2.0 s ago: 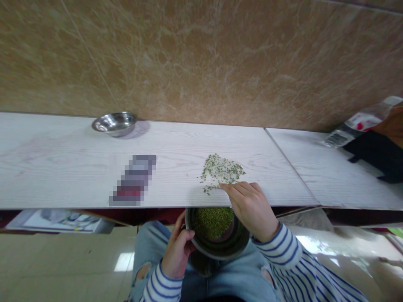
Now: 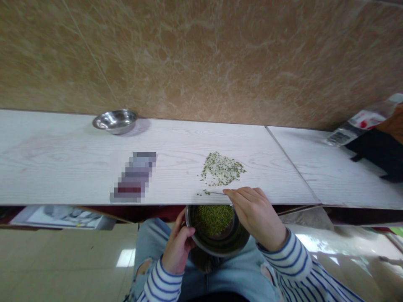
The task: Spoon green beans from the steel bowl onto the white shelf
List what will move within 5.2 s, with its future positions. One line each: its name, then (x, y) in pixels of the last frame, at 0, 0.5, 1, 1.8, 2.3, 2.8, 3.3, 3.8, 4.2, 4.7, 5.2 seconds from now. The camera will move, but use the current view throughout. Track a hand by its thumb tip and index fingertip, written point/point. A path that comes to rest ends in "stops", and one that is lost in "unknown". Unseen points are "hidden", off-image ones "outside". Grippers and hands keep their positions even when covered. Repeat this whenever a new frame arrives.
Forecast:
steel bowl of green beans: (218, 228) (217, 228) (216, 229) (210, 231) (210, 232) (209, 231) (207, 230) (215, 231) stops
clear plastic spoon: (217, 193) (216, 190) (217, 194) (205, 200) (208, 192) (216, 180) (206, 173) (222, 172) (222, 172) (211, 173) (213, 179)
left hand: (193, 227)/(189, 208) (193, 227)/(189, 209) (191, 228)/(188, 209) (185, 231)/(182, 212) (186, 231)/(183, 212) (185, 229)/(181, 210) (183, 229)/(180, 210) (190, 230)/(186, 210) stops
right hand: (233, 200)/(222, 191) (231, 197)/(222, 189) (232, 201)/(222, 192) (221, 204)/(209, 199) (222, 202)/(214, 191) (223, 187)/(219, 177) (210, 178)/(208, 170) (229, 178)/(226, 170) (234, 179)/(228, 171) (222, 180)/(216, 176) (222, 183)/(217, 180)

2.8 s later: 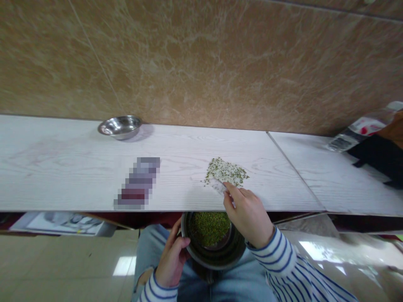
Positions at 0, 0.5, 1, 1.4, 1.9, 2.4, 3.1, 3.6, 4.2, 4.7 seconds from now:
steel bowl of green beans: (213, 239) (211, 238) (218, 239) (221, 239) (220, 239) (220, 240) (222, 239) (228, 239) (233, 241) (233, 241)
clear plastic spoon: (220, 186) (210, 178) (225, 178) (226, 178) (214, 179) (216, 185) (242, 190) (245, 190) (245, 193) (250, 202)
left hand: (188, 236)/(184, 216) (187, 236)/(183, 217) (193, 237)/(189, 216) (195, 237)/(191, 216) (193, 237)/(190, 216) (194, 237)/(190, 217) (195, 237)/(191, 215) (202, 236)/(198, 215) (206, 237)/(201, 215) (207, 237)/(202, 216)
right hand: (227, 194)/(222, 183) (213, 184)/(212, 176) (232, 184)/(229, 176) (238, 185)/(232, 177) (225, 186)/(220, 182) (226, 189)/(220, 186) (253, 200)/(246, 192) (256, 202)/(249, 194) (260, 203)/(252, 196) (265, 215)/(257, 206)

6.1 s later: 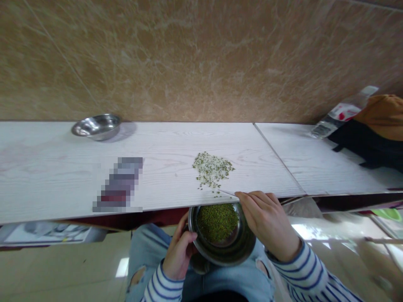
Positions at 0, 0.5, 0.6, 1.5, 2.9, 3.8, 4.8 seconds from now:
steel bowl of green beans: (222, 232) (222, 233) (222, 233) (222, 232) (213, 231) (208, 232) (204, 232)
clear plastic spoon: (230, 194) (228, 196) (230, 195) (227, 195) (208, 189) (203, 201) (198, 206)
left hand: (196, 233)/(192, 212) (195, 233)/(192, 212) (195, 233)/(191, 212) (196, 232)/(192, 211) (187, 231)/(185, 211) (181, 230)/(180, 211) (179, 236)/(178, 215)
right hand: (243, 204)/(234, 195) (242, 206)/(233, 197) (243, 204)/(235, 196) (240, 206)/(232, 196) (220, 196)/(213, 187) (220, 205)/(211, 201) (213, 213)/(205, 208)

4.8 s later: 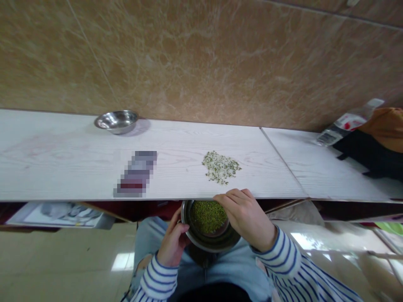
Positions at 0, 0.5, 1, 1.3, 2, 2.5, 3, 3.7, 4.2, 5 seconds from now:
steel bowl of green beans: (211, 224) (225, 223) (217, 224) (218, 222) (224, 220) stops
clear plastic spoon: (208, 198) (234, 192) (246, 200) (257, 202) (259, 173) (244, 159) (237, 162) (232, 166) (230, 171) (225, 172)
left hand: (188, 225)/(187, 207) (203, 225)/(198, 206) (199, 233)/(191, 213) (200, 231)/(193, 210) (205, 222)/(198, 206) (201, 218)/(194, 203) (201, 218)/(195, 203) (202, 222)/(196, 205) stops
right hand: (223, 205)/(214, 200) (248, 200)/(241, 193) (262, 210)/(253, 201) (273, 212)/(264, 201) (269, 179)/(265, 173) (252, 162)/(247, 159) (245, 165)/(241, 162) (241, 170)/(236, 166) (240, 174)/(235, 171) (237, 172)/(231, 170)

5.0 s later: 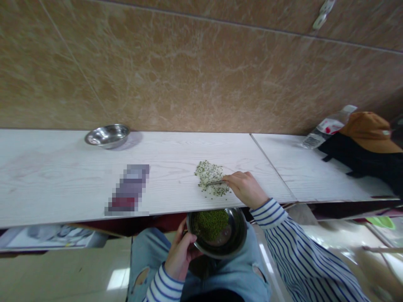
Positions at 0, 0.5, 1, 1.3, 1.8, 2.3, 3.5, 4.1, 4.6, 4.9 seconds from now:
steel bowl of green beans: (217, 232) (219, 232) (218, 232) (221, 232) (220, 232) (224, 232) (228, 231) stops
clear plastic spoon: (217, 182) (222, 189) (216, 179) (224, 189) (221, 185) (234, 184) (243, 195) (241, 195) (236, 199) (235, 201)
left hand: (195, 235)/(190, 217) (197, 234)/(191, 217) (197, 234)/(192, 217) (199, 234)/(193, 217) (200, 235)/(194, 217) (202, 235)/(197, 217) stops
right hand: (227, 182)/(222, 180) (233, 190)/(226, 189) (228, 178)/(222, 176) (237, 190)/(229, 189) (233, 185)/(226, 184) (245, 186)/(240, 184) (257, 207)/(250, 198) (254, 205)/(248, 198) (249, 208)/(242, 201) (248, 209)/(241, 202)

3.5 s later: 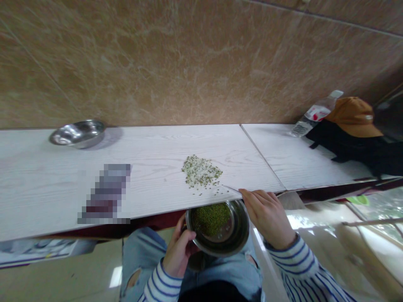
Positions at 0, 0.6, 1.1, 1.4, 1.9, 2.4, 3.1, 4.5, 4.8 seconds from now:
clear plastic spoon: (232, 189) (231, 189) (225, 194) (224, 196) (221, 199) (217, 194) (218, 190) (217, 194) (217, 195)
right hand: (246, 200)/(239, 192) (244, 199)/(237, 191) (238, 202)/(231, 195) (238, 204)/(231, 197) (236, 207)/(227, 200) (231, 202)/(223, 194) (230, 195)/(223, 189) (230, 201)/(222, 194) (231, 202)/(223, 195)

